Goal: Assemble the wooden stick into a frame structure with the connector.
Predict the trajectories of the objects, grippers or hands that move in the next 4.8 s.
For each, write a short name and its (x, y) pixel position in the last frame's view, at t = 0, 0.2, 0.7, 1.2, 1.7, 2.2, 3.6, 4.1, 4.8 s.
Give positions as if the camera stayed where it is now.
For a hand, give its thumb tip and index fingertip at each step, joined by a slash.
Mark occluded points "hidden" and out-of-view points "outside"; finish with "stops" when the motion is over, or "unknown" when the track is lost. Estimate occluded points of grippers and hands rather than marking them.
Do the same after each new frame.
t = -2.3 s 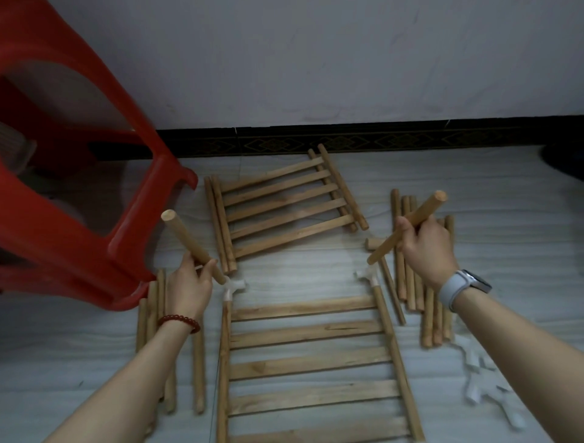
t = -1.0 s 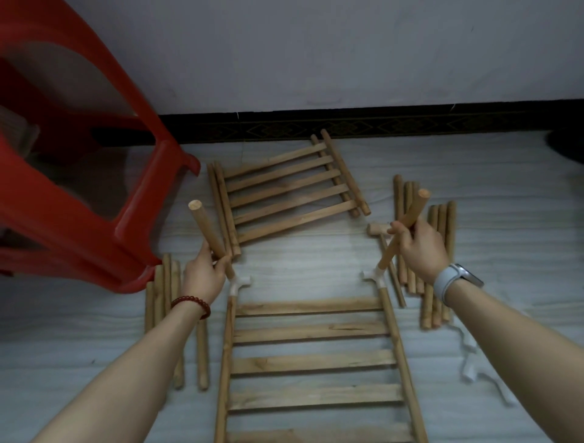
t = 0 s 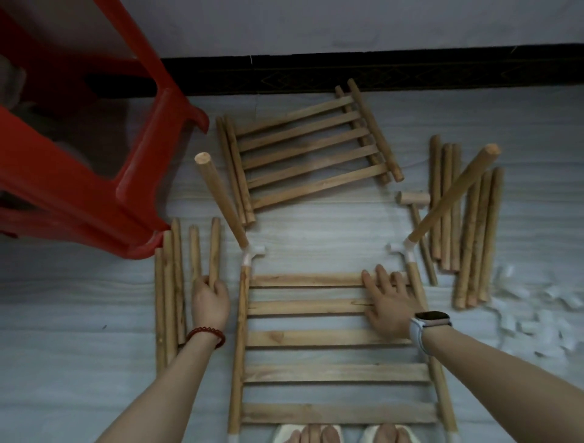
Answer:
slatted wooden shelf panel: (336, 340) (336, 340) (336, 340) (336, 340) (336, 340) (336, 340) (312, 358) (319, 339) (323, 307)
round wooden stick: (224, 202) (224, 202) (224, 202) (224, 202) (224, 202) (224, 202) (198, 188) (232, 165) (247, 156)
round wooden stick: (452, 195) (452, 195) (452, 195) (452, 195) (452, 195) (452, 195) (424, 177) (467, 184) (460, 173)
round wooden stick: (196, 279) (207, 286) (173, 285) (204, 380) (198, 396) (170, 403) outside (196, 421) (197, 414)
white plastic corner connector: (251, 253) (251, 253) (251, 253) (251, 253) (251, 253) (251, 253) (225, 247) (247, 226) (255, 217)
white plastic corner connector: (403, 249) (403, 249) (403, 249) (403, 249) (403, 249) (403, 249) (385, 240) (410, 243) (403, 232)
white plastic corner connector: hidden outside outside outside outside outside outside (225, 414) (230, 389)
white plastic corner connector: hidden (449, 421) (449, 421) (449, 421) (449, 421) (449, 421) outside outside (410, 415)
left hand: (215, 280)/(212, 278) (208, 287)/(212, 287) (197, 291)/(190, 280) (232, 391)/(225, 383) (231, 404)/(224, 398) (204, 409)/(199, 407) outside (208, 419)/(216, 402) (179, 326)/(162, 321)
right hand: (365, 305)/(362, 268) (361, 297)/(358, 261) (355, 270)/(352, 241) (341, 382)/(305, 359) (330, 371)/(303, 355) (307, 361)/(279, 347) (294, 344)/(272, 313) (288, 370)/(268, 335) (292, 332)/(278, 317)

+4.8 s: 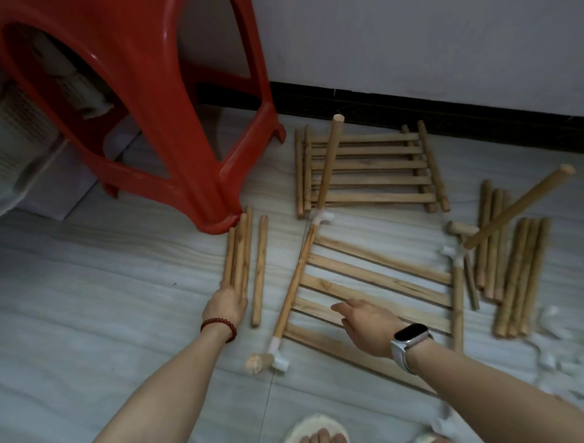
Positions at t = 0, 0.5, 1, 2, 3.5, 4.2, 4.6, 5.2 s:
slatted wooden shelf panel: (376, 301) (375, 307) (375, 307) (375, 307) (372, 302) (440, 263) (469, 269) (534, 332)
round wooden stick: (329, 163) (325, 171) (325, 171) (325, 171) (325, 171) (247, 189) (263, 273) (264, 381)
round wooden stick: (517, 207) (513, 203) (513, 203) (513, 203) (513, 203) outside outside outside
round wooden stick: (260, 363) (259, 363) (259, 363) (259, 363) hidden (351, 356) outside outside
round wooden stick: (227, 274) (299, 221) outside outside hidden (535, 439) outside outside
round wooden stick: (536, 276) (536, 276) (536, 276) (536, 276) (536, 275) outside outside outside
white plastic corner connector: (320, 216) (319, 217) (319, 217) (319, 217) (319, 217) (336, 149) (324, 182) (376, 219)
white plastic corner connector: (454, 253) (454, 249) (454, 249) (454, 249) (454, 249) (569, 201) outside hidden
white plastic corner connector: (277, 359) (277, 361) (277, 361) (277, 361) hidden (327, 312) (335, 319) (352, 334)
white plastic corner connector: (444, 422) (447, 412) (447, 412) (447, 412) (447, 412) (530, 371) (571, 357) outside
left hand: (242, 294)/(227, 287) (263, 259)/(264, 244) (418, 352)/(417, 310) (446, 411)/(439, 370) (387, 258)/(388, 247) (451, 212)/(471, 198) (468, 235)/(495, 219) (386, 211)/(367, 166)
right hand: (347, 316)/(332, 303) (340, 233)/(352, 215) outside/(569, 359) outside (532, 289)/(538, 289) outside outside outside

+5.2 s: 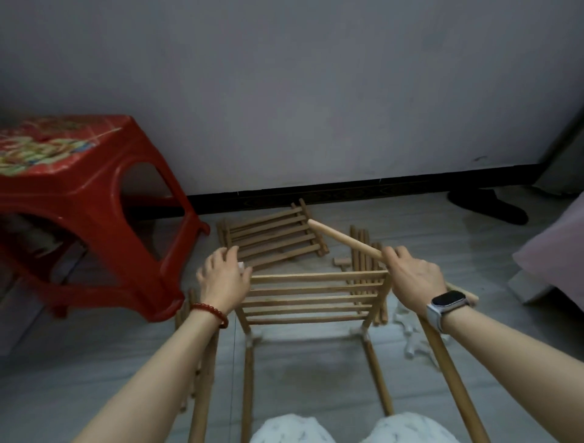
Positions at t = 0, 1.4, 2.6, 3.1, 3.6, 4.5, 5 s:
slatted wooden shelf panel: (312, 297) (323, 326) (345, 320) (337, 321) (334, 324) (344, 316) (331, 316)
round wooden stick: (204, 384) (215, 410) (228, 337) (222, 336) (214, 356) (223, 335) (217, 341)
round wooden stick: (452, 376) (486, 403) (490, 401) (483, 394) (495, 410) (563, 385) (481, 398)
round wooden stick: (247, 393) (250, 401) (316, 379) (317, 368) hidden hidden hidden
round wooden stick: (379, 376) (390, 403) (419, 397) (417, 392) (411, 394) (417, 389) (416, 386)
round wooden stick: (388, 259) (347, 294) (364, 291) (366, 298) (352, 308) (362, 301) (354, 289)
white plastic corner connector: (241, 269) (254, 291) (250, 292) (248, 292) (242, 302) (252, 290) (245, 289)
white plastic corner connector: hidden (444, 310) (425, 294) (429, 300) (436, 298) (450, 294) (433, 297)
white plastic corner connector: (253, 338) (256, 361) hidden hidden hidden hidden hidden
white plastic corner connector: (360, 332) (375, 366) (399, 356) (398, 355) (390, 354) (395, 353) (393, 347)
left hand: (249, 264)/(238, 244) (245, 275)/(251, 293) (389, 294)/(382, 292) (385, 310)/(376, 311) (392, 307)/(384, 304) (423, 297)/(414, 297) (412, 296)/(406, 299)
right hand: (392, 265)/(384, 254) (333, 297)/(338, 289) (426, 299)/(418, 292) (417, 286)/(412, 295) (413, 283)/(421, 303) (443, 261)/(437, 279) (440, 268)/(431, 277)

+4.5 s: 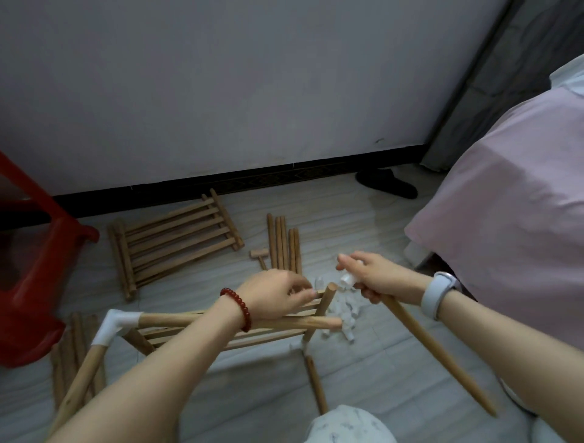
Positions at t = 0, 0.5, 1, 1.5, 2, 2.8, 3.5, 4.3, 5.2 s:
slatted wooden shelf panel: (237, 329) (222, 331) (207, 331) (193, 313) (203, 286) (216, 283) (217, 282) (230, 302) (256, 350)
round wooden stick: (78, 388) (69, 399) (37, 408) outside (54, 399) (124, 388) (132, 372) (136, 401) (152, 429)
round wooden stick: (433, 347) (377, 374) (327, 357) (305, 346) (237, 318) (63, 361) (70, 373) (80, 412) outside
round wooden stick: hidden hidden hidden (165, 409) (244, 379) (266, 354) (264, 341) (275, 364) hidden
round wooden stick: (317, 385) (315, 383) (311, 377) (333, 375) (357, 373) (317, 277) (319, 276) (333, 301) (361, 348)
round wooden stick: (239, 321) (228, 304) (202, 299) (158, 284) (146, 288) (133, 293) (137, 289) (137, 318) (141, 377)
white plastic corner connector: (115, 323) (104, 324) (77, 327) (38, 321) (91, 320) (147, 320) (152, 312) (153, 335) (157, 394)
white plastic corner connector: (348, 279) (334, 286) (312, 277) (270, 256) (152, 237) (121, 248) (131, 254) (131, 296) (129, 352)
white plastic corner connector: hidden hidden hidden (166, 370) (209, 344) (259, 314) (258, 306) hidden hidden
white plastic corner connector: (301, 348) (298, 344) (307, 321) (317, 297) (328, 271) (306, 252) (310, 253) (326, 279) (349, 321)
left hand: (319, 291)/(314, 289) (308, 292)/(305, 294) (305, 274)/(298, 272) (263, 256)/(265, 252) (133, 220)/(154, 250) (118, 253)/(129, 247) (130, 237)/(135, 245) (126, 268)/(129, 286) (126, 319)/(102, 365)
right hand: (335, 252)/(333, 269) (333, 259)/(328, 268) (314, 243)/(291, 264) (268, 270)/(260, 257) (198, 236)/(192, 223) (159, 252)/(162, 240) (155, 256)/(160, 250) (153, 298)/(162, 292) (155, 364)/(163, 363)

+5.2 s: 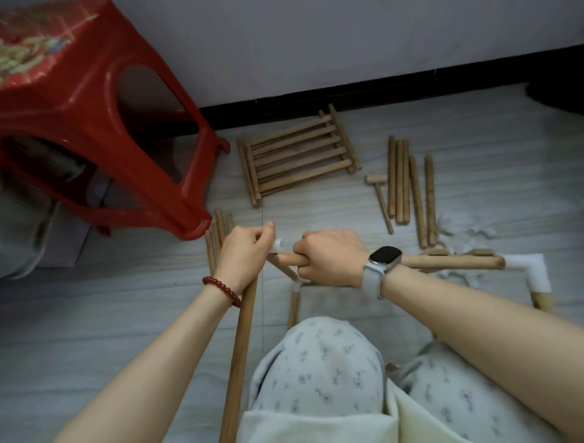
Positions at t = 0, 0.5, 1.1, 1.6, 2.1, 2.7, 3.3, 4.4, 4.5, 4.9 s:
slatted wooden shelf panel: (392, 272) (397, 282) (393, 274) (391, 280) (393, 281) (409, 273) (405, 286) (394, 284) (392, 279) (387, 272)
round wooden stick: (294, 311) (297, 312) (295, 314) (296, 315) (295, 315) (302, 312) (300, 314) (297, 325) stops
round wooden stick: (239, 361) (237, 373) (236, 355) (237, 353) (240, 349) (251, 351) (250, 358) (259, 357) (257, 348) (262, 331)
round wooden stick: hidden hidden hidden hidden hidden hidden hidden (450, 354) (449, 349) (447, 342)
round wooden stick: (544, 303) (561, 341) (551, 316) (551, 323) (558, 332) (573, 330) hidden (567, 333) (566, 336) (564, 350)
round wooden stick: (285, 269) (288, 276) (289, 271) (289, 274) (289, 277) (298, 273) hidden (297, 277) (296, 273) (297, 272)
white plastic corner connector: (297, 285) (301, 291) (300, 284) hidden hidden hidden hidden (307, 293) stops
white plastic corner connector: (276, 246) (284, 259) (282, 254) hidden hidden hidden hidden (297, 259) (296, 251) (301, 243)
white plastic corner connector: (531, 269) (546, 288) (542, 279) (544, 288) (549, 297) (562, 289) (564, 306) (558, 298) (556, 290) (547, 274)
left hand: (272, 218)/(257, 251) (277, 220)/(279, 251) (271, 208)/(275, 239) (269, 215)/(273, 251) (276, 216)/(277, 253) (287, 229)/(279, 251) (284, 221)/(280, 255) (287, 216)/(291, 250) (286, 208)/(293, 240) (303, 198)/(309, 230)
right hand: (295, 261)/(302, 262) (289, 260)/(301, 264) (289, 251)/(297, 243) (281, 261)/(293, 254) (286, 261)/(301, 259) (298, 257)/(311, 255) (295, 263)/(317, 269) (312, 270)/(319, 251) (318, 260)/(325, 245) (319, 248)/(329, 235)

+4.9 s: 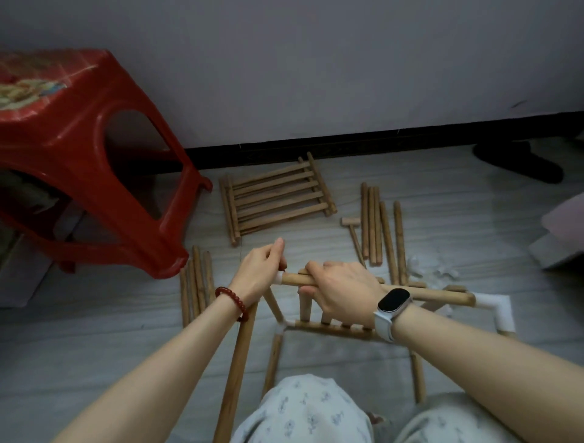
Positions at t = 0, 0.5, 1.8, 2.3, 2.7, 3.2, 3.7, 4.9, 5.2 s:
slatted wooden shelf panel: (360, 306) (359, 310) (313, 211) (310, 212) (294, 216) (289, 211) (309, 203) (287, 224) (288, 246)
round wooden stick: (272, 364) (273, 348) (366, 302) (365, 302) (367, 310) (356, 330) stops
round wooden stick: (235, 370) (226, 398) (233, 290) (245, 293) (227, 295) (251, 255) (295, 235) (221, 316) (221, 349)
round wooden stick: (418, 376) (429, 371) (456, 293) (445, 289) (393, 286) (366, 292) (364, 268) (406, 302) (445, 335)
round wooden stick: (520, 381) (520, 397) (284, 274) (261, 276) (211, 273) (190, 246) (237, 212) (152, 334) (165, 371)
round wooden stick: (274, 306) hidden (292, 231) (301, 237) (290, 248) (296, 242) (309, 226) (283, 260) (283, 281)
round wooden stick: (389, 243) (389, 243) (389, 243) (389, 243) (389, 243) (389, 243) (391, 232) (338, 174) (345, 198)
white plastic corner connector: (285, 326) (288, 328) (342, 237) (352, 241) (341, 253) (353, 252) hidden (338, 263) (340, 279)
white plastic corner connector: (278, 277) (256, 278) (242, 231) (241, 239) (240, 245) (259, 236) (299, 224) (229, 263) (225, 288)
white plastic corner connector: hidden (422, 350) hidden (408, 185) (370, 188) (372, 210) (373, 204) hidden hidden
white plastic corner connector: (498, 308) hidden (261, 183) (242, 185) (217, 176) (213, 171) (254, 169) (202, 194) (204, 224)
left hand: (281, 233)/(287, 264) (379, 298)/(387, 260) (253, 218)/(258, 214) (249, 214)/(251, 210) (228, 186)/(207, 168) (395, 206)/(392, 192) (380, 204)/(384, 193) (196, 216)/(194, 201) (203, 241)/(198, 230)
right hand: (296, 282)/(305, 270) (440, 275)/(439, 276) (387, 180)/(383, 158) (397, 182)/(412, 180) (362, 186)/(372, 184) (420, 225)/(411, 222) (397, 266)/(396, 260) (353, 185)/(357, 183) (375, 212)/(372, 207)

